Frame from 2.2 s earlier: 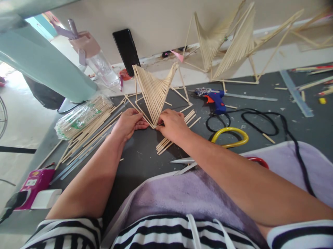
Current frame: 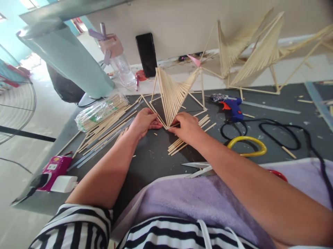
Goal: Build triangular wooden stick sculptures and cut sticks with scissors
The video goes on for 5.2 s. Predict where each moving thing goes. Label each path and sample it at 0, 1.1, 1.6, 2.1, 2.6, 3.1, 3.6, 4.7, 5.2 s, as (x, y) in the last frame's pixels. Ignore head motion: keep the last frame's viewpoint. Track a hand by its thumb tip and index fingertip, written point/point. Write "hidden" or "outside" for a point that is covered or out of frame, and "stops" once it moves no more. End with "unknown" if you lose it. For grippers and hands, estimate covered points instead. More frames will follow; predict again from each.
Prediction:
left hand: (160, 114)/(158, 115) (161, 117)/(151, 108) (155, 116)/(151, 108) unknown

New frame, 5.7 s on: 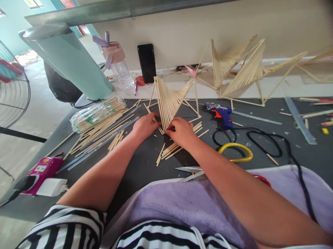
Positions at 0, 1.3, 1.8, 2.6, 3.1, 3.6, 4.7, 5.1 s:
thin wooden stick: (153, 120) (153, 119) (154, 120) (154, 120) (154, 120) (155, 121) (152, 127) (145, 124)
left hand: (159, 123)/(158, 117) (143, 105)/(144, 104) (145, 107)/(147, 108) (144, 107)/(147, 108) (145, 108)/(146, 108) (146, 109)/(145, 110) (143, 122)/(143, 123) (142, 123)/(144, 124)
right hand: (166, 131)/(168, 131) (164, 126)/(169, 130) (165, 126)/(169, 129) (165, 126)/(169, 129) (165, 126)/(170, 128) (166, 126)/(170, 129) (162, 135)/(163, 138) (149, 129)/(149, 128)

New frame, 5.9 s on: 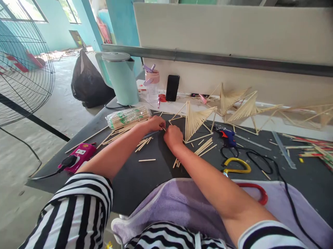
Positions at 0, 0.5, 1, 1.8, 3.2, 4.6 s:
thin wooden stick: (164, 129) (165, 128) (164, 130) (182, 111) (198, 109) (192, 113)
left hand: (162, 129)/(164, 128) (164, 130)/(163, 129) (160, 128)/(161, 130) (182, 105)/(181, 100) (203, 112)/(200, 107) (199, 111)/(195, 115)
right hand: (169, 130)/(169, 131) (169, 131)/(168, 130) (169, 132)/(168, 130) (187, 112)/(185, 115) (199, 111)/(195, 112) (193, 115)/(188, 111)

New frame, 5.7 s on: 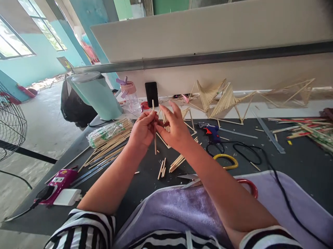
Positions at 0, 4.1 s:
thin wooden stick: (155, 127) (158, 139)
left hand: (154, 112)/(153, 115) (154, 126)/(154, 128)
right hand: (159, 125)/(159, 104) (241, 104)/(230, 99)

